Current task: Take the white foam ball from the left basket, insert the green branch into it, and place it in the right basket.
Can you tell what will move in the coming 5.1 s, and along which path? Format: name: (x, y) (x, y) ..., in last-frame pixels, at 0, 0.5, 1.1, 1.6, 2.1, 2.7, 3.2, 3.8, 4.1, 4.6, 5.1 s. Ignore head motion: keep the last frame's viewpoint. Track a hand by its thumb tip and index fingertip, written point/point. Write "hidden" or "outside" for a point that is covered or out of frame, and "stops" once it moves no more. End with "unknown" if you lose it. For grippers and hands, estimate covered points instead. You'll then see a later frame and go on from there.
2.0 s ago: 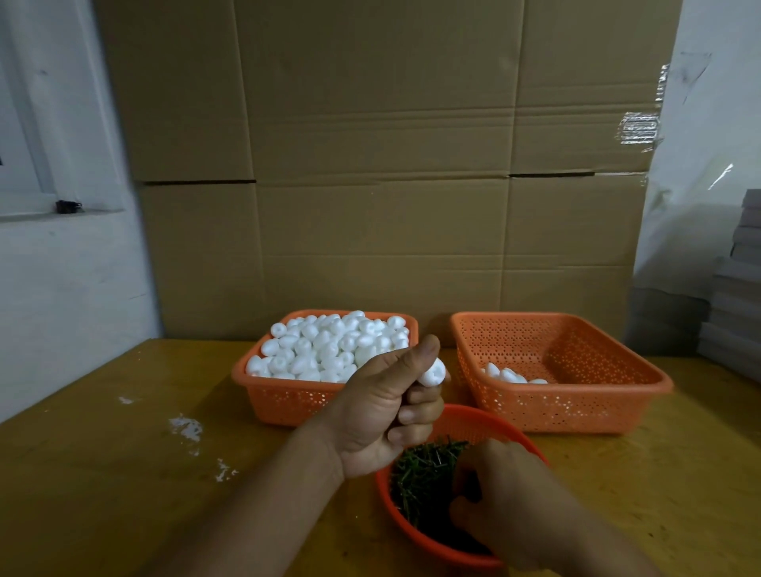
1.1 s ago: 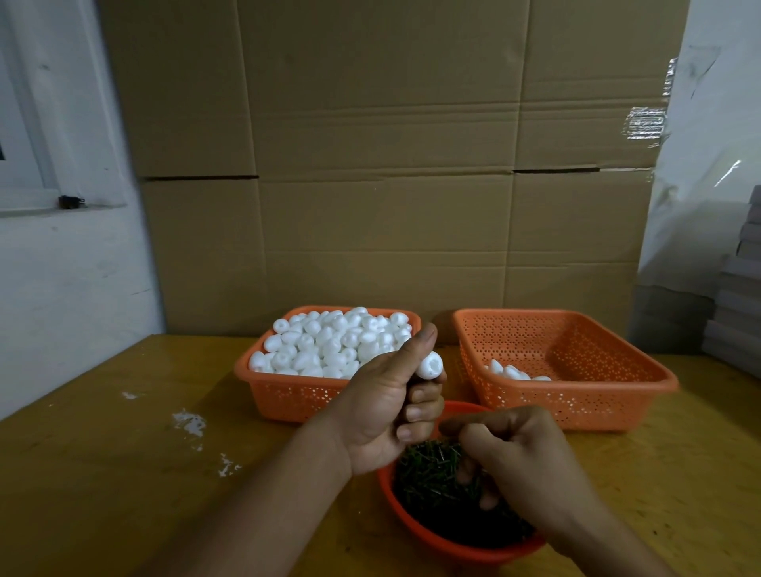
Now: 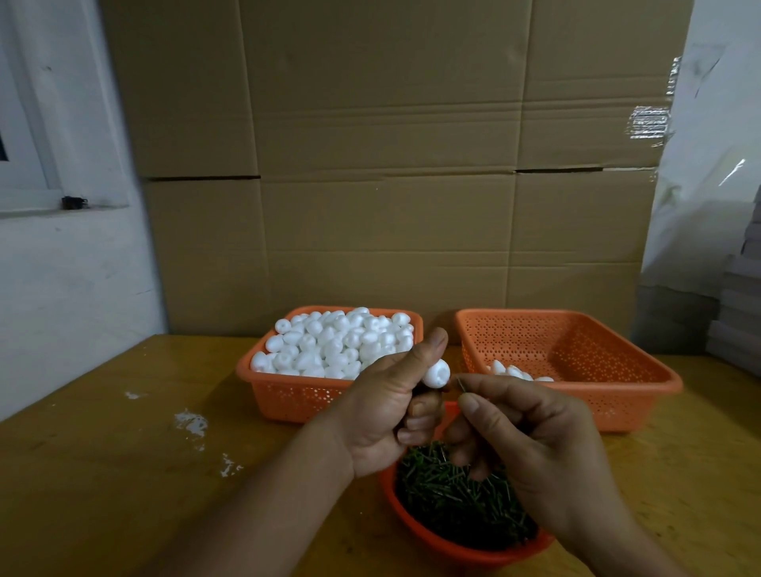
white foam ball: (436, 374) (442, 381) (452, 385) (454, 368) (468, 355) (461, 354) (478, 342) (522, 347) (530, 364) hidden hidden
left hand: (450, 330)/(432, 388) (459, 336)/(433, 397) (476, 353)/(447, 388) (489, 351)/(481, 394) (495, 359)/(490, 388) (493, 354)/(475, 394) (507, 369)/(491, 375) (521, 436)/(465, 485) (525, 455)/(471, 483) (509, 459)/(471, 461) (360, 353)/(380, 354)
right hand: (467, 404)/(446, 377) (463, 408)/(451, 403) (465, 408)/(457, 403) (470, 398)/(461, 395) (475, 388)/(466, 387) (472, 398)/(452, 393) (494, 382)/(468, 376) (525, 348)/(535, 375) (523, 358)/(560, 373) (542, 352)/(542, 383) (497, 396)/(498, 352)

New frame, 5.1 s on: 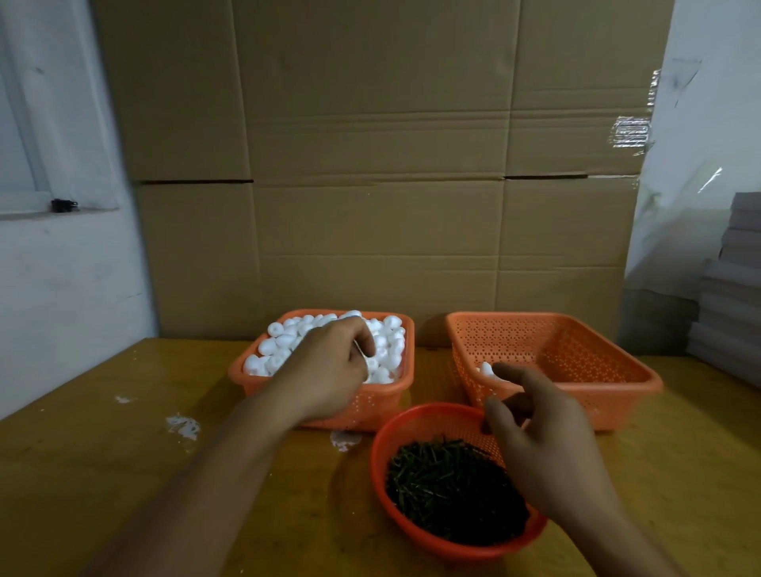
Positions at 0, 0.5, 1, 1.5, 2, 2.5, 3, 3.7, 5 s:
white foam ball: hidden hidden hidden hidden hidden hidden hidden (404, 350) (421, 361)
left hand: (352, 356)/(372, 357) (332, 363)/(332, 361) (361, 371)/(348, 362) (370, 378)/(359, 319) (373, 361)/(371, 342) (376, 367)/(367, 354) (375, 342)/(366, 329) (412, 353)/(417, 329) (424, 324)/(431, 373)
right hand: (485, 396)/(485, 354) (470, 411)/(473, 367) (468, 414)/(469, 372) (468, 414)/(471, 373) (468, 414)/(472, 372) (469, 412)/(472, 372) (472, 413)/(474, 373) (451, 453)/(468, 474) (433, 445)/(454, 453)

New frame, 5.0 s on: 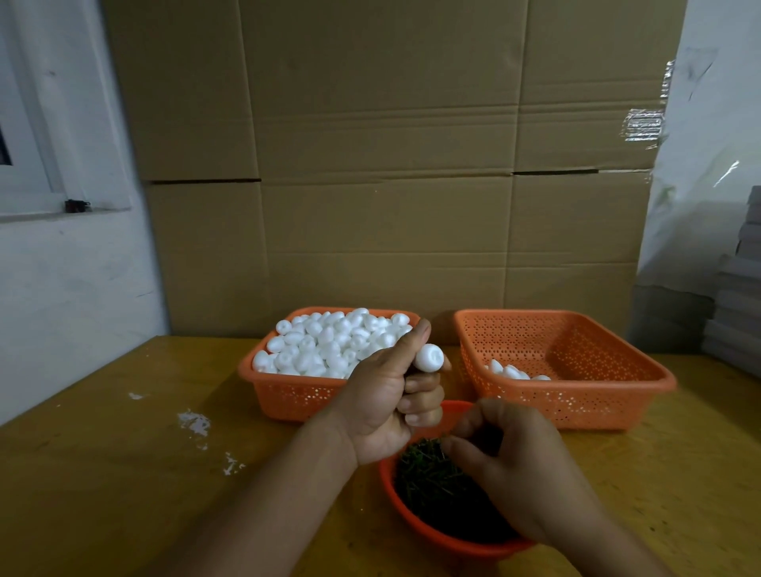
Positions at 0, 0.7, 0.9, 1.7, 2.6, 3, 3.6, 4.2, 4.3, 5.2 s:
white foam ball: (429, 358) (434, 370) (440, 372) (452, 382) (481, 351) (478, 352) (523, 331) (511, 361) (511, 361) hidden
green branch: hidden (462, 373) (457, 379) (463, 392) hidden hidden (527, 347) hidden hidden hidden
left hand: (432, 322)/(439, 370) (446, 330)/(437, 388) (449, 331)/(443, 393) (467, 334)/(459, 400) (490, 362)/(494, 375) (491, 369)/(493, 388) (545, 444)/(503, 448) (561, 479)/(517, 479) (562, 481)/(517, 483) (460, 409)/(460, 407)
right hand: (442, 442)/(462, 451) (481, 395)/(477, 382) (476, 396)/(472, 388) (463, 406)/(457, 401) (488, 383)/(474, 378) (477, 387)/(472, 410) (523, 347)/(523, 359) (498, 351)/(538, 367) (498, 352)/(540, 368) (497, 371)/(502, 405)

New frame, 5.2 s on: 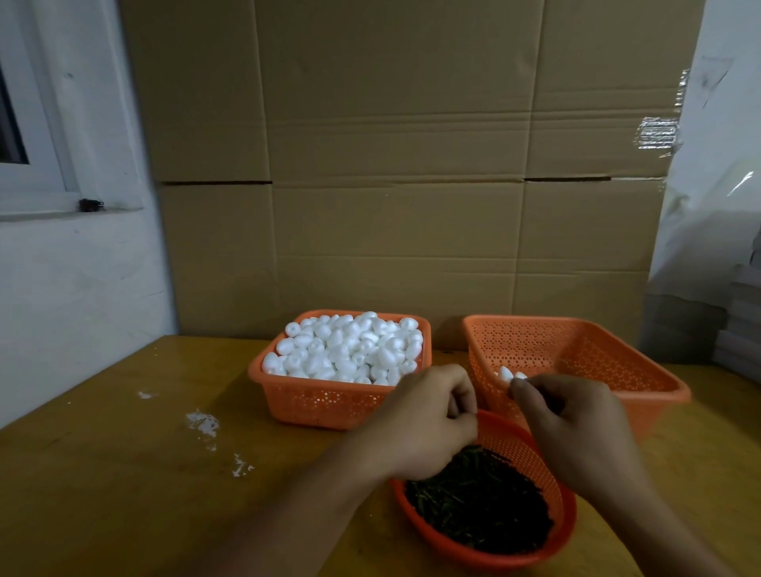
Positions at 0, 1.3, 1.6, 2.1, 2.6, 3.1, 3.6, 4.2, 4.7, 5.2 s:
white foam ball: hidden hidden hidden (380, 326) (440, 361) (453, 370) (462, 363) (450, 371) (458, 375) (464, 382)
left hand: (472, 416)/(473, 415) (344, 387)/(350, 382) (354, 366)/(346, 356) (392, 325)/(387, 328) (456, 374)/(453, 360) (469, 371)/(475, 365) (481, 359)/(487, 366) (447, 350)/(467, 364) (464, 342)/(469, 379) (473, 343)/(473, 389)
right hand: (510, 379)/(515, 414) (485, 427)/(488, 454) (484, 428)/(485, 452) (477, 443)/(476, 456) (461, 468)/(487, 492) (455, 498)/(454, 495) (450, 463)/(452, 464) (489, 415)/(496, 388) (487, 411)/(490, 389) (492, 408)/(489, 393)

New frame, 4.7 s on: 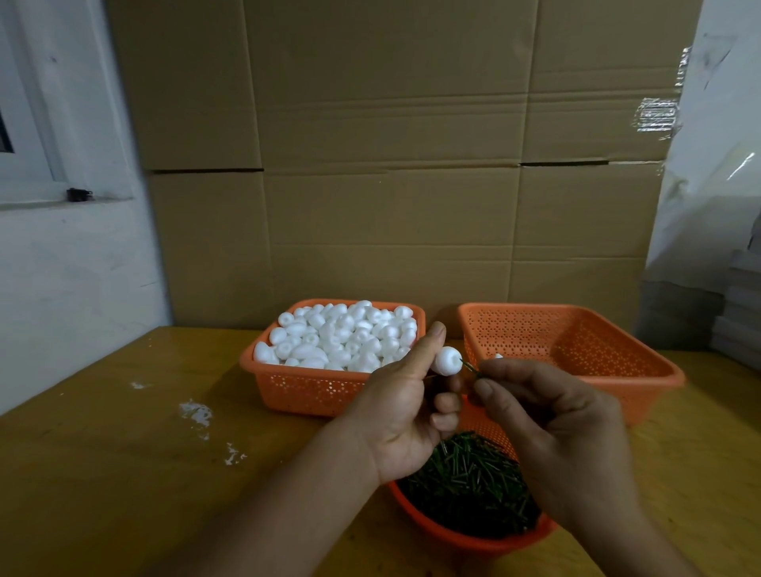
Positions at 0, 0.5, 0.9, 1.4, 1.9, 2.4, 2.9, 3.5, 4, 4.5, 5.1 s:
white foam ball: (447, 360) (454, 367) (463, 378) (481, 351) (479, 352) (476, 352) (522, 330) (525, 358) (530, 360) (538, 362) (538, 362)
green branch: (470, 366) (470, 374) (474, 385) hidden hidden hidden (537, 340) hidden hidden (540, 370) (540, 370)
left hand: (454, 328)/(458, 365) (462, 328)/(463, 374) (475, 337)/(465, 381) (499, 366)/(503, 366) (493, 360)/(494, 368) (489, 365)/(486, 371) (505, 417)/(505, 425) (472, 461)/(527, 468) (492, 387)/(479, 418) (364, 337)/(362, 333) (377, 354)/(363, 353)
right hand: (476, 396)/(478, 374) (481, 393)/(478, 378) (473, 403)/(467, 388) (490, 384)/(490, 386) (487, 387)/(484, 392) (484, 388)/(476, 394) (528, 341)/(530, 351) (526, 358)/(548, 354) (519, 349)/(511, 354) (474, 416)/(465, 395) (477, 421)/(469, 391)

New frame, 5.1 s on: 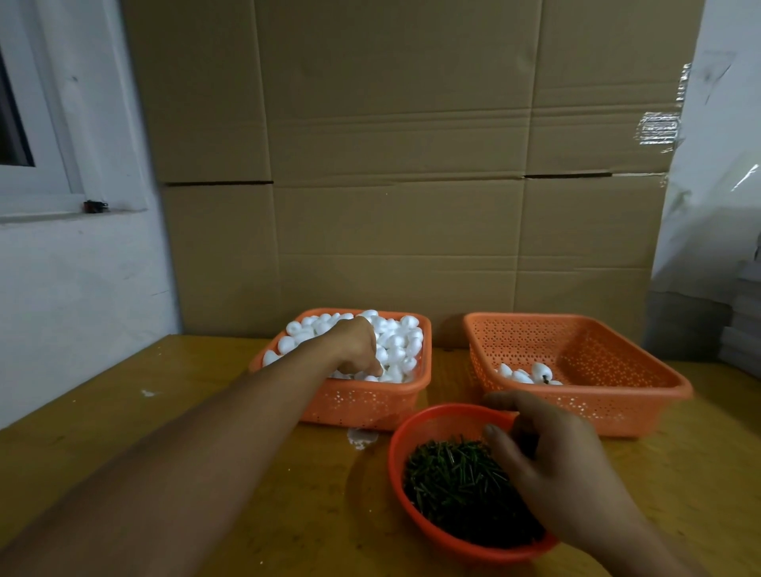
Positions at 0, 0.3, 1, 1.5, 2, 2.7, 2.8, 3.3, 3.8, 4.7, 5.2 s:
white foam ball: hidden hidden (415, 345) (460, 386) (446, 354) (437, 365) (439, 368) (449, 378) (455, 380) (477, 375) (487, 360)
left hand: (384, 363)/(370, 362) (379, 354)/(362, 353) (418, 337)/(418, 331) (466, 405)/(480, 382) (448, 344)/(450, 369) (452, 339)/(438, 383) (456, 341)/(437, 386) (467, 349)/(447, 398) (473, 350)/(450, 396) (486, 351)/(469, 386) (501, 372)/(502, 374)
right hand: (484, 430)/(476, 400) (476, 437)/(468, 407) (452, 465)/(479, 481) (429, 492)/(454, 480) (450, 471)/(449, 472) (486, 408)/(480, 397) (489, 408)/(479, 382) (478, 407)/(470, 406) (475, 409)/(474, 404) (488, 399)/(482, 391) (494, 388)/(488, 387)

